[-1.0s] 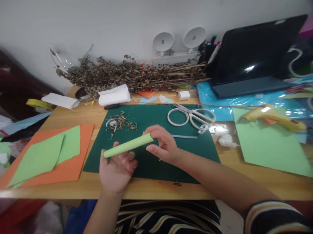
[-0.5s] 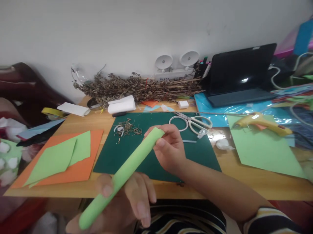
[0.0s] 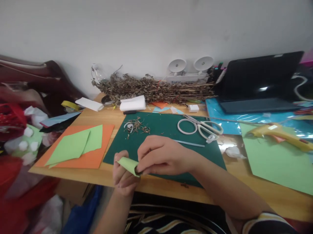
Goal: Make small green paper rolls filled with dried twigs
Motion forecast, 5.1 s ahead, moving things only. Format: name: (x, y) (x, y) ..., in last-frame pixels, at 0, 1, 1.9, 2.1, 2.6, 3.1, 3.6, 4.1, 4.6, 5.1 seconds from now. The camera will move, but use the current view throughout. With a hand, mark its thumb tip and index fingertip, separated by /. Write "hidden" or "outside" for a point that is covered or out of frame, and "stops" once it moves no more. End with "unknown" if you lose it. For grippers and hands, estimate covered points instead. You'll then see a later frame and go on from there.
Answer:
green paper roll: (129, 166) (120, 179) (114, 182) (114, 180) (116, 180) (133, 181) (132, 183) (131, 184) (130, 186) (128, 187)
translucent hot glue stick: (188, 144) (171, 143) (165, 170) (166, 168) (167, 167) (181, 164) (182, 164) (181, 165) (179, 167) (180, 166)
left hand: (121, 152)/(116, 160) (110, 168)/(108, 176) (96, 178)/(103, 185) (97, 177)/(104, 183) (97, 177)/(107, 184) (110, 181)/(127, 186) (111, 182)/(124, 187) (112, 184)/(124, 189) (112, 186)/(120, 192) (112, 185)/(118, 193)
right hand: (143, 172)/(138, 172) (174, 145)/(179, 144) (168, 170)/(153, 167) (168, 170)/(155, 167) (167, 171)/(155, 167) (162, 176)/(161, 178) (164, 176)/(164, 179) (165, 176)/(165, 178) (162, 177)/(161, 181) (162, 177)/(160, 180)

